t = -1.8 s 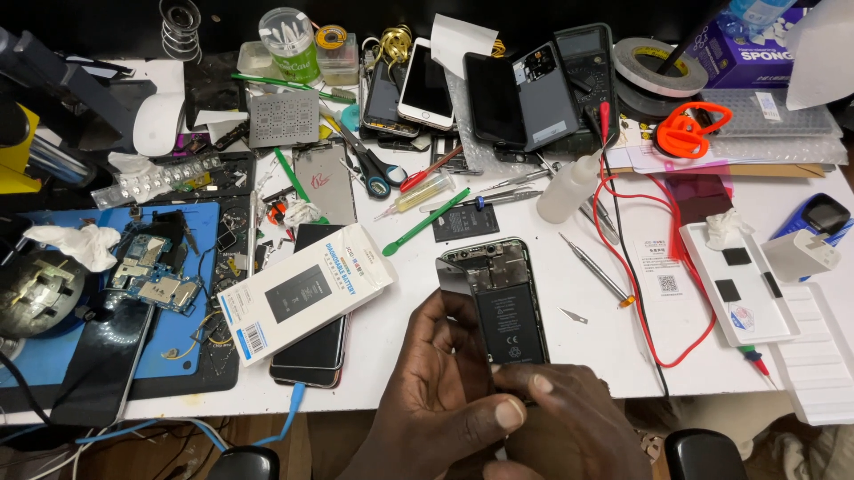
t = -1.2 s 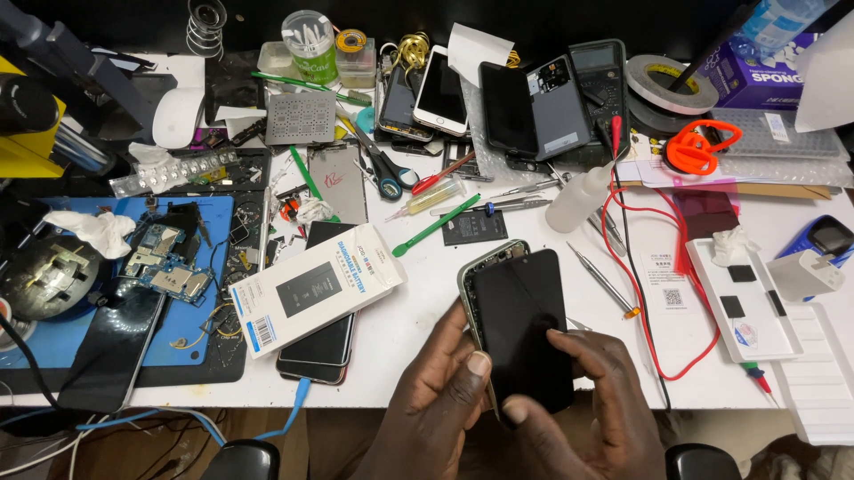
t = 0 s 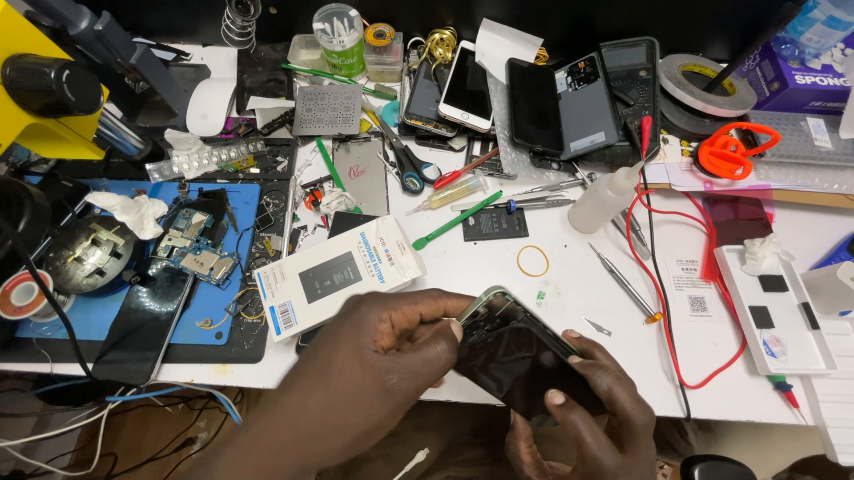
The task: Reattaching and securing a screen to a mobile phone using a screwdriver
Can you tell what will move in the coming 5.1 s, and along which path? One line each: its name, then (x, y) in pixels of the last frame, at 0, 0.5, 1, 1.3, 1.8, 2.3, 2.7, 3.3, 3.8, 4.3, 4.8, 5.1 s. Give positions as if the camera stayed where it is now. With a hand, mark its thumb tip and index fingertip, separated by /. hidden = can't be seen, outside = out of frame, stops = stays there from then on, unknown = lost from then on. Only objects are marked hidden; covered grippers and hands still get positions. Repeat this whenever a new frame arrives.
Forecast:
light green iPhone: (520, 357) (509, 364) (526, 365) (537, 363) (536, 350) (532, 355) (523, 360) (532, 361) (525, 431) (525, 367) (567, 292) (560, 318)
left hand: (454, 333)/(497, 324) (435, 358)/(433, 351) (463, 411)/(520, 279) (494, 425)/(552, 286) (511, 436)/(561, 288) (523, 382)/(558, 271) (508, 330)/(535, 297) (502, 316)/(533, 288) (515, 394)/(543, 399) (447, 254)/(498, 320) (513, 246)/(487, 188) (543, 261)/(498, 224)
right hand: (520, 403)/(554, 399) (520, 410)/(540, 411) (521, 411)/(573, 367) (528, 439)/(588, 362) (572, 381)/(578, 340) (515, 422)/(561, 347) (512, 404)/(545, 358) (515, 420)/(537, 377) (526, 473)/(496, 384) (526, 401)/(518, 328) (608, 361)/(641, 271) (622, 363)/(606, 370)

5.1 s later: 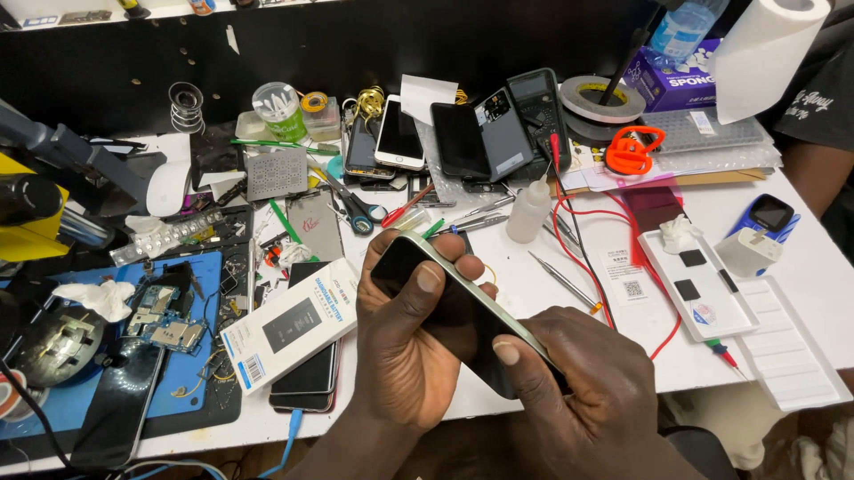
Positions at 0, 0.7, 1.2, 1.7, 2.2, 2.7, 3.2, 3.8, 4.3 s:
light green iPhone: (460, 315) (535, 311) (533, 320) (463, 299) (417, 369) (422, 374) stops
left hand: (436, 270)/(405, 246) (505, 301)/(525, 272) (488, 310)/(505, 299) (436, 300)/(397, 244) (368, 311)/(435, 291) (383, 315)/(441, 292) (388, 314)/(448, 296) stops
right hand: (507, 341)/(507, 352) (520, 306)/(527, 299) (530, 331)/(527, 311) (508, 357)/(515, 331) (424, 454)/(445, 460) (466, 477)/outside (470, 433)/(491, 453) (470, 430)/(480, 449) (469, 431)/(479, 450)

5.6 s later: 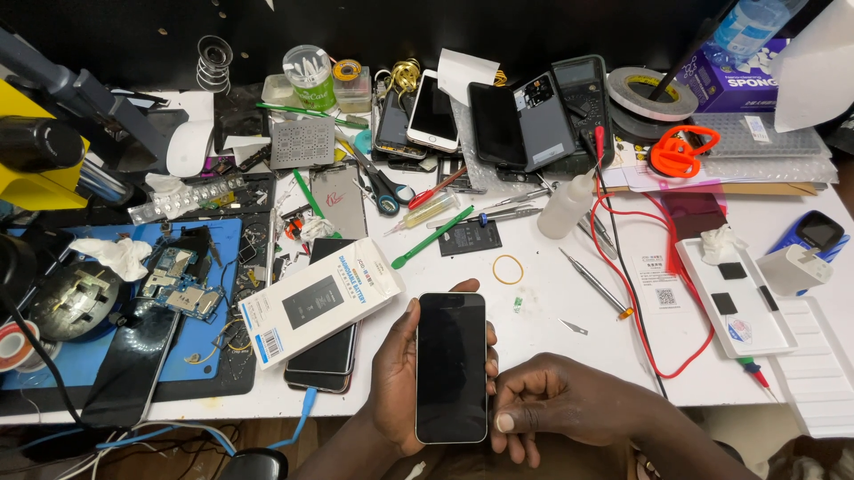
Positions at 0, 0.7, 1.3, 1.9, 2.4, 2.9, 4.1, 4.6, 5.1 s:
light green iPhone: (451, 368) (451, 368) (485, 364) (498, 346) stops
white battery box: (320, 303) (320, 303) (320, 303) (336, 293) (453, 342) (778, 251) (742, 292) stops
black smartphone with silver edge: (322, 351) (322, 351) (322, 351) (322, 351) (322, 351) (322, 351) (323, 319) (327, 318) (306, 306)
red-edged smartphone: (316, 380) (316, 380) (316, 380) (316, 380) (316, 380) (316, 380) (336, 386) (341, 383) (322, 374)
left hand: (418, 299)/(479, 284) (418, 300)/(479, 284) (447, 311)/(488, 319) (342, 336)/(294, 267) (482, 410)/(407, 301) (434, 428)/(434, 422) (350, 369)/(305, 322) (355, 370)/(308, 320) (331, 356)/(287, 310)
right hand: (494, 423)/(499, 443) (494, 424)/(499, 444) (486, 358)/(489, 348) (493, 344)/(511, 282) (479, 376)/(469, 308) (762, 272)/(788, 213) unknown

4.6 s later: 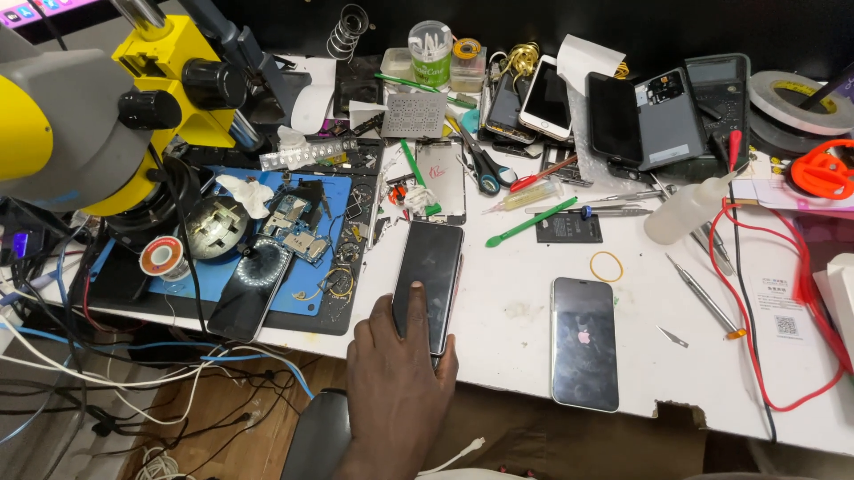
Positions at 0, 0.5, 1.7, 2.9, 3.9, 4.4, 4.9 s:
black smartphone with silver edge: (428, 285) (409, 271) (395, 250) stops
red-edged smartphone: (439, 347) (417, 336) (377, 318) stops
translucent squeeze bottle: (683, 212) (683, 212) (701, 226) (638, 210) stops
left hand: (449, 338)/(415, 284) (428, 321)/(396, 271) (625, 208)/(624, 190) (592, 192)/(585, 185) (400, 252)/(401, 267) (333, 329)/(354, 319) (320, 315)/(330, 306)

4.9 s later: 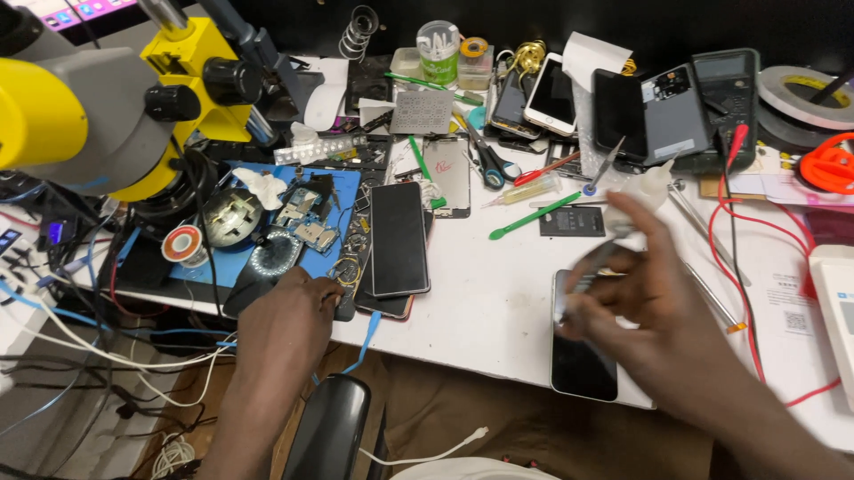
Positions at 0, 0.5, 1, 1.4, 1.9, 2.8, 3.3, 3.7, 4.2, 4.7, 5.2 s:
light green iPhone: (582, 349) (582, 349) (582, 349) (582, 349) (582, 349) (582, 349) (603, 333) (591, 354) (624, 324) (635, 312) (637, 314)
gray precision screwdriver: (596, 267) (406, 278) (352, 271) (350, 270) (471, 266) (759, 327) (788, 330) (763, 323) (818, 323) (820, 359) (804, 351)
left hand: (325, 298)/(335, 291) (308, 296)/(320, 299) (303, 321)/(309, 325) (309, 320)/(314, 324) (384, 320)/(393, 306) (649, 324)/(650, 321) (636, 422)/(658, 364) (615, 408)/(644, 394) (682, 340)/(686, 316) (684, 324)/(694, 298) (688, 327)/(695, 300)
right hand: (574, 309)/(604, 200) (400, 294)/(404, 270) (348, 279)/(342, 268) (347, 284)/(337, 263) (470, 275)/(481, 237) (755, 334)/(800, 296) (779, 336)/(834, 307) (757, 328)/(806, 296) (815, 333)/outside (790, 360)/outside (770, 356)/outside

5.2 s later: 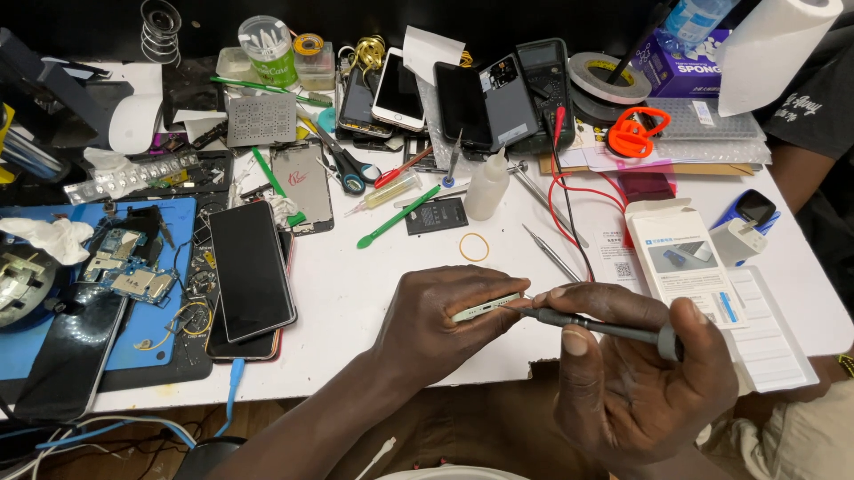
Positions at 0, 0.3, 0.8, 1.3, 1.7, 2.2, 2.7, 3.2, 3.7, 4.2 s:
light green iPhone: (486, 307) (486, 308) (487, 308) (486, 310) (486, 311) (490, 317) (488, 317) (485, 318) stops
gray precision screwdriver: (600, 327) (597, 324) (589, 324) (588, 328) (550, 326) (545, 330) (565, 327) (548, 330) (568, 333) (561, 335)
right hand: (582, 333)/(689, 308) (582, 331)/(684, 308) (565, 332)/(653, 303) (570, 338)/(665, 306) (559, 332)/(552, 310) (557, 347)/(584, 326) (548, 337)/(601, 307) (564, 346)/(579, 326) (529, 352)/(590, 322) (546, 345)/(586, 325)

